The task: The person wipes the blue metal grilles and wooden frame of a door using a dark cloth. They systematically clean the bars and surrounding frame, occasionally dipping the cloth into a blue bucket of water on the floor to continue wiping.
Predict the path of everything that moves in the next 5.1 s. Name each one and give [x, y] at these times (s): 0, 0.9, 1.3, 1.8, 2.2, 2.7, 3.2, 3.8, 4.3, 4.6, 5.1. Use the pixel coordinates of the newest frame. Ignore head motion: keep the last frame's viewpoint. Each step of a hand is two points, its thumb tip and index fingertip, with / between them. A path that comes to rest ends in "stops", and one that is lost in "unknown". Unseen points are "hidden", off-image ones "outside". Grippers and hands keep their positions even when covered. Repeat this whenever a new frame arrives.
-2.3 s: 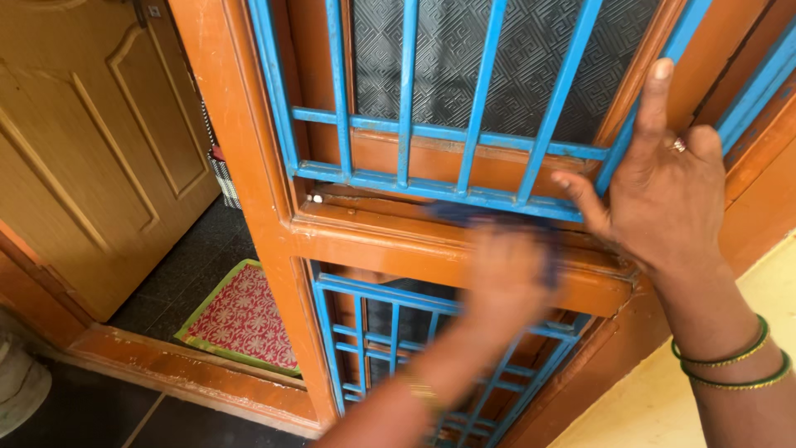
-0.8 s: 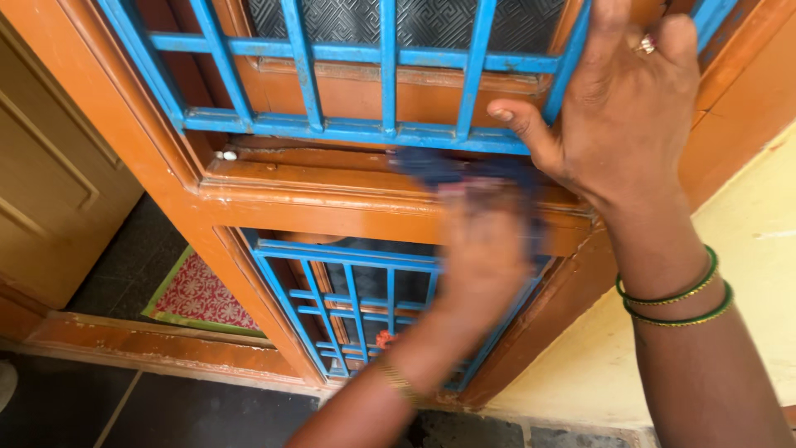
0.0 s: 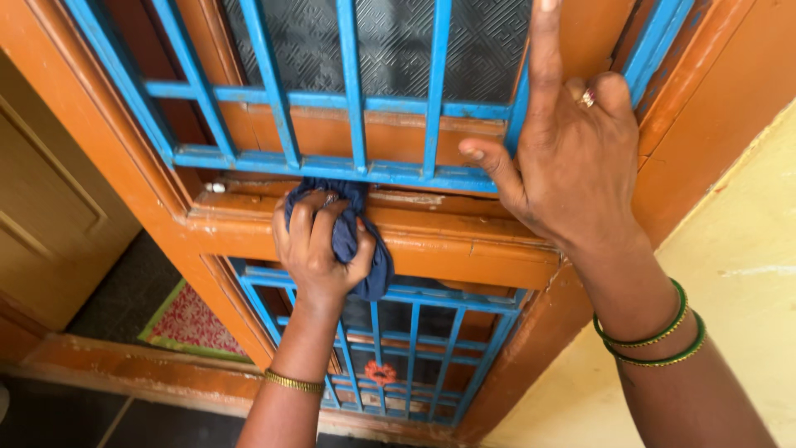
dark blue cloth: [342, 230] [351, 217] [411, 259] [405, 266] [430, 282] [411, 269] [439, 327] [435, 356] [432, 300] [408, 384] [389, 308]
left hand: [358, 219]/[345, 201] [368, 215]/[353, 193] [378, 299]/[367, 234] [312, 243]/[314, 243] [313, 245]/[313, 250] [305, 246]/[307, 252] [302, 251]/[305, 249] [304, 248]/[306, 247] [318, 267]/[313, 251] [409, 386]/[393, 353] [405, 310]/[385, 285]
right hand: [460, 155]/[551, 12] [492, 106]/[578, 10] [433, 293]/[438, 263] [382, 295]/[378, 252] [432, 296]/[428, 260] [411, 289]/[398, 271] [419, 334]/[418, 319] [424, 364]/[402, 353] [441, 318]/[418, 300] [416, 393]/[424, 363] [456, 287]/[473, 261]

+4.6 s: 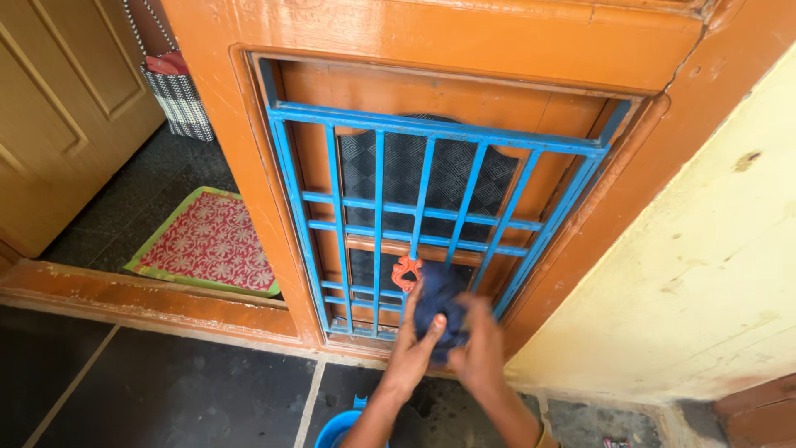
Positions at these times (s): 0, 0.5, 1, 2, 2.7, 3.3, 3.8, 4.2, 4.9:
dark blue cloth: [440, 309] [421, 208] [421, 209] [431, 144] [439, 208] [466, 224] [498, 223] [506, 257] [493, 246]
left hand: [443, 308]/[421, 272] [440, 215]/[419, 174] [427, 231]/[426, 194] [433, 175]/[447, 138] [449, 229]/[450, 197] [488, 232]/[490, 212] [504, 239]/[493, 216] [512, 236]/[488, 209] [504, 248]/[489, 209]
right hand: [449, 322]/[462, 282] [519, 167]/[546, 129] [515, 149]/[550, 120] [517, 145]/[556, 127] [522, 146]/[558, 123] [523, 144]/[560, 125] [524, 148]/[559, 122] [524, 148]/[559, 123] [521, 145]/[553, 125]

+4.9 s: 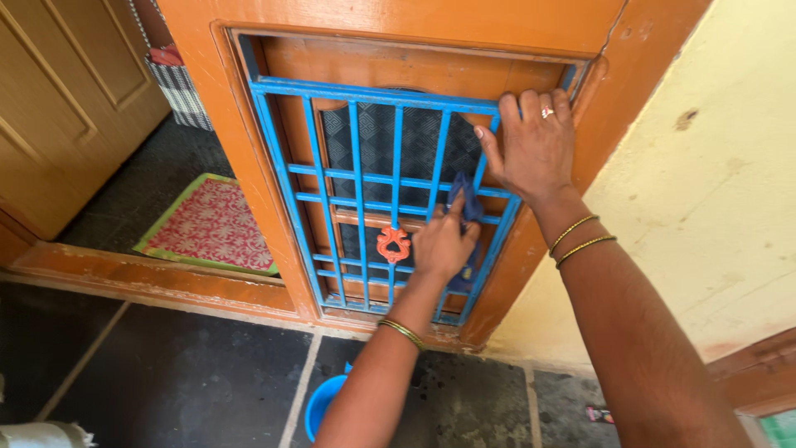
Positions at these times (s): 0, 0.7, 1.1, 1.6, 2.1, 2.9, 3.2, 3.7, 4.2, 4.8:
dark blue cloth: [464, 224] [508, 191] [475, 235] [473, 243] [478, 241] [471, 256] [477, 245] [468, 249] [480, 248] [466, 263]
left hand: [474, 226]/[460, 189] [458, 138]/[417, 83] [438, 148]/[414, 80] stops
right hand: [478, 128]/[507, 108] [496, 220]/[507, 179] [480, 200]/[484, 175] [485, 208]/[491, 164] [474, 243]/[482, 200] [478, 228]/[481, 192] [473, 244]/[474, 204] [481, 212]/[480, 200] [475, 244]/[475, 218] [461, 262]/[480, 240]

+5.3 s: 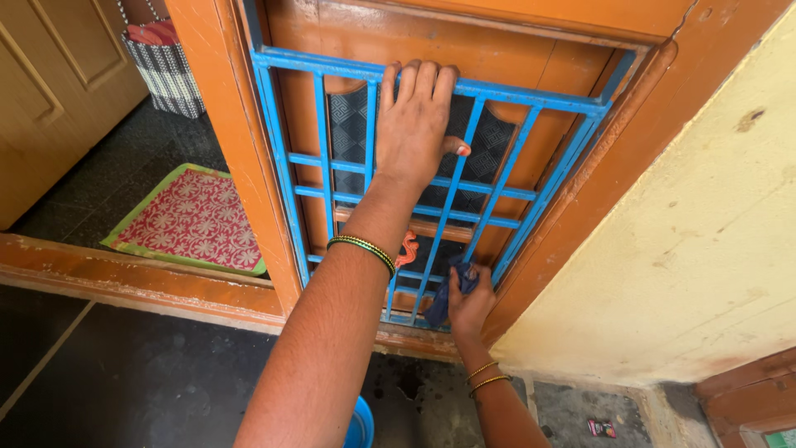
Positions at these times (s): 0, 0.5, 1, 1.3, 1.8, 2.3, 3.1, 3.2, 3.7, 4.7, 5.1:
dark blue cloth: [454, 291] [469, 254] [453, 294] [456, 283] [475, 220] [434, 286] [463, 232] [463, 232] [462, 237] [464, 233] [402, 274]
left hand: [465, 153]/[452, 74] [463, 151]/[452, 74] [464, 152]/[452, 73] [465, 152]/[452, 72] [463, 156]/[452, 75] [465, 157]/[455, 77] [463, 153]/[452, 69] [465, 154]/[452, 71] [470, 155]/[458, 74] [365, 267]/[323, 218] [353, 279]/[328, 250]
right hand: [455, 265]/[470, 265] [468, 234]/[489, 237] [456, 266]/[473, 263] [462, 254]/[481, 255] [456, 219]/[481, 199] [427, 313]/[411, 297] [468, 225]/[469, 192] [466, 224]/[470, 191] [471, 232]/[472, 193] [468, 233]/[473, 204] [407, 289]/[392, 266]

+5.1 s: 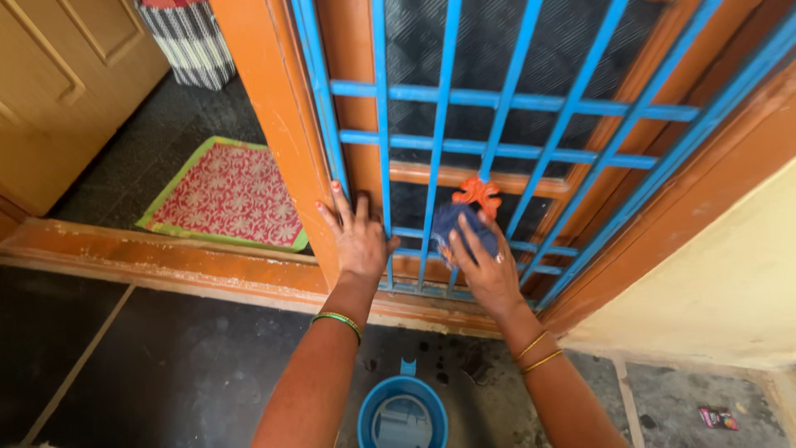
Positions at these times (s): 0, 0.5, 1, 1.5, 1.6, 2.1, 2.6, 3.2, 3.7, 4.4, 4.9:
dark blue cloth: [460, 230] [472, 208] [468, 209] [485, 203] [489, 219] [505, 200] [442, 172] [371, 22] [378, 112] [396, 253] [432, 278]
left hand: [398, 241]/[369, 211] [393, 231]/[367, 212] [393, 234]/[366, 215] [391, 230]/[366, 212] [391, 229]/[366, 211] [374, 220]/[364, 187] [326, 98]/[287, 44] [332, 94]/[298, 37] [319, 95]/[301, 42] [314, 96]/[304, 47] [312, 94]/[298, 46]
right hand: [465, 248]/[449, 222] [467, 225]/[449, 206] [459, 232]/[445, 204] [475, 223]/[462, 198] [476, 237]/[462, 210] [483, 208]/[484, 182] [409, 195]/[406, 160] [379, 94]/[358, 36] [374, 141]/[367, 100] [415, 278]/[398, 253] [414, 298]/[402, 283]

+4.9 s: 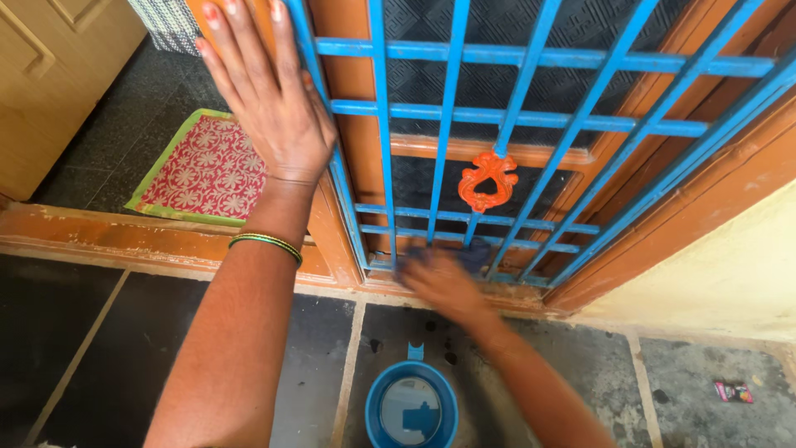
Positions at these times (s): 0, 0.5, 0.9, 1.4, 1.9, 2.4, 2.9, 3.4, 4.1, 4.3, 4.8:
dark blue cloth: [442, 261] [494, 259] [439, 272] [525, 306] [405, 287] [538, 305] [792, 100] [648, 220] [634, 210] [654, 183] hidden
left hand: [296, 67]/[273, 9] [296, 71]/[266, 14] [298, 67]/[271, 2] [302, 68]/[266, 14] [300, 70]/[264, 14] [307, 64]/[279, 2] [309, 86]/[296, 23] [370, 98]/[358, 23] [606, 93]/[539, 73] [611, 98]/[543, 75] [589, 117]/[517, 112]
right hand: [423, 283]/[410, 268] [491, 275]/[479, 261] [419, 290]/[403, 273] [509, 334]/[501, 322] [416, 307]/[404, 295] [532, 326]/[528, 316] [760, 163]/[765, 120] [632, 244]/[637, 210] [642, 228]/[631, 193] [661, 212]/[648, 173] unknown

